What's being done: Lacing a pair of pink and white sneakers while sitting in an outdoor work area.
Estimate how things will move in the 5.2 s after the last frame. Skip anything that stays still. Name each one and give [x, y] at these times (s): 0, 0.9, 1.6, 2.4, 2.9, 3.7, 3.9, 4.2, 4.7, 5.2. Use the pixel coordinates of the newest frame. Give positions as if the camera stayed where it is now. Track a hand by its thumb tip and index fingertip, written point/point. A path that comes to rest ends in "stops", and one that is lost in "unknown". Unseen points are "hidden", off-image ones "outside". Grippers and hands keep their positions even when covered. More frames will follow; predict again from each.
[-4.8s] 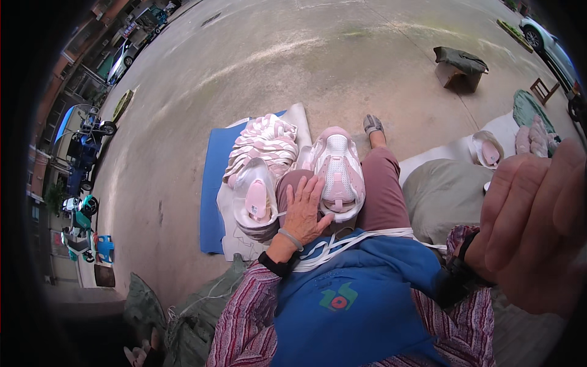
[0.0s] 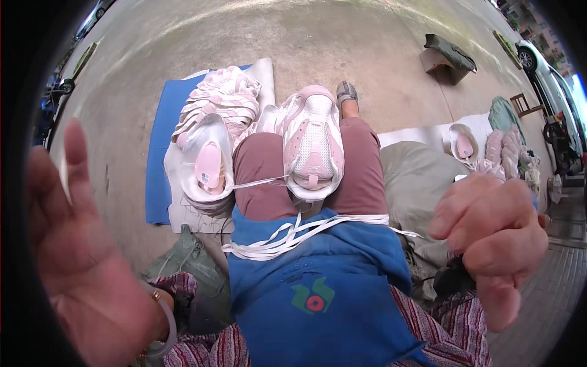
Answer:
white flat shoelace: hidden [316, 222] [308, 145] [319, 146] [321, 148] [318, 150] [318, 147] [324, 147] [326, 144] [305, 129]
right hand: [479, 301]/[475, 222] [345, 211]/[345, 205] [473, 104]/[470, 102] [358, 189]/[361, 189] [365, 200]/[359, 185] [334, 139]/[338, 132] [320, 153]/[331, 144] [357, 155]/[351, 148] [357, 154]/[365, 138] [362, 169]/[363, 158]

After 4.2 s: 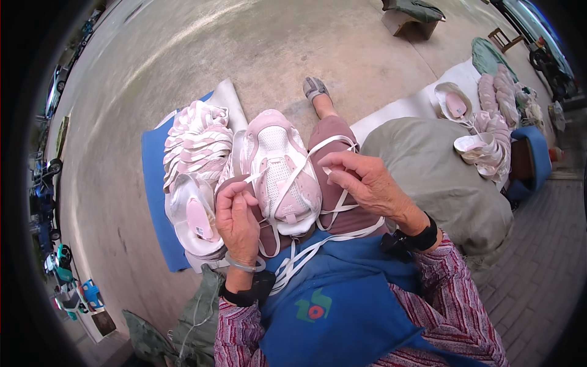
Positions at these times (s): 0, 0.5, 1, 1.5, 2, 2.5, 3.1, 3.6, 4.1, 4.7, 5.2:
white flat shoelace: [295, 174] [297, 172] [267, 167] [275, 175] [286, 173] [282, 175] [283, 174] [283, 175] stops
left hand: [238, 196]/[243, 186] [176, 203]/[178, 191] [97, 273]/[91, 261] [151, 218]/[156, 208] [272, 168]/[267, 160] [272, 165]/[270, 159] [275, 163]/[273, 158] [275, 160]/[272, 155] [277, 162]/[273, 157] [276, 162]/[272, 157] [270, 173]/[261, 161]
right hand: [333, 174]/[325, 167] [336, 166]/[340, 147] [346, 183]/[343, 172] [327, 161]/[325, 161] [296, 162]/[298, 157] [292, 161]/[291, 155] [292, 160]/[293, 155] [291, 157]/[293, 154] [291, 155]/[294, 154] [291, 158]/[293, 156] [288, 160]/[284, 155]

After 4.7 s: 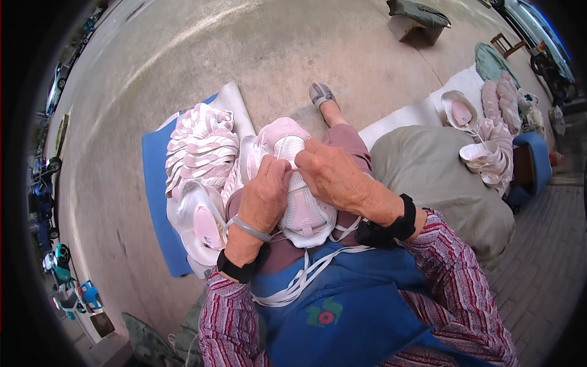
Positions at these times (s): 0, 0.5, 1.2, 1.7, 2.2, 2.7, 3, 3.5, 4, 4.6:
white flat shoelace: [297, 188] [297, 190] [298, 190] [295, 191] [292, 193] [291, 197] [293, 196] [295, 200] [280, 200] [282, 186]
left hand: [290, 172]/[286, 168] [284, 183]/[274, 172] [284, 175]/[281, 169] [282, 176]/[280, 169] [275, 173]/[275, 169] [277, 176]/[276, 169] [279, 172]/[276, 169] [281, 174]/[278, 167] [270, 177]/[264, 180] [246, 211]/[251, 200]
right hand: [305, 169]/[307, 167] [303, 171]/[299, 166] [307, 174]/[304, 163] [303, 176]/[302, 169] [300, 174]/[300, 167] [296, 177]/[294, 170] [299, 176]/[294, 167] [298, 173]/[297, 167] [289, 177]/[290, 172] [271, 242]/[269, 239]

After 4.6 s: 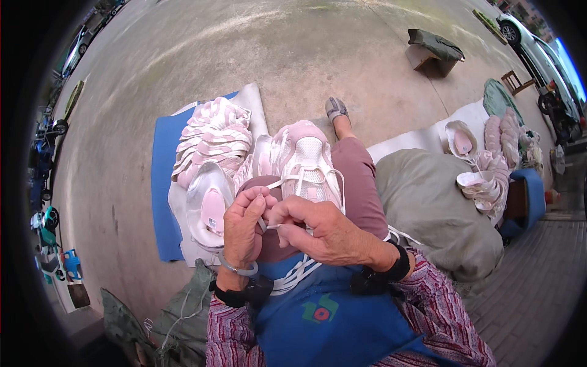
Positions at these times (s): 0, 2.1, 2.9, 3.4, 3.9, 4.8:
white flat shoelace: [298, 178] [282, 168] [274, 198] [332, 197] [306, 167] [307, 166]
right hand: [284, 223]/[281, 221] [329, 190]/[332, 177] [309, 216]/[301, 206] [570, 201]/[567, 191] [336, 174]/[334, 166] [330, 173]/[325, 163]

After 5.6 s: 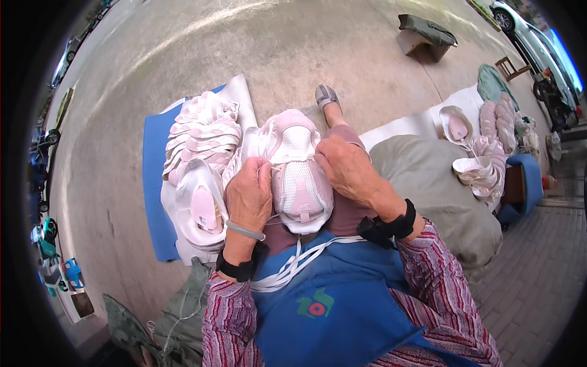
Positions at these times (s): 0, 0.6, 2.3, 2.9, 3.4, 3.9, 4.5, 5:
left hand: [267, 165]/[263, 166] [271, 159]/[267, 161] [291, 176]/[280, 151] [281, 171]/[276, 151] [281, 173]/[276, 153] [276, 167]/[278, 155] stops
right hand: [320, 157]/[322, 156] [317, 159]/[320, 159] [321, 175]/[315, 156] [308, 170]/[310, 165] [291, 181]/[295, 175] [286, 169]/[295, 166] stops

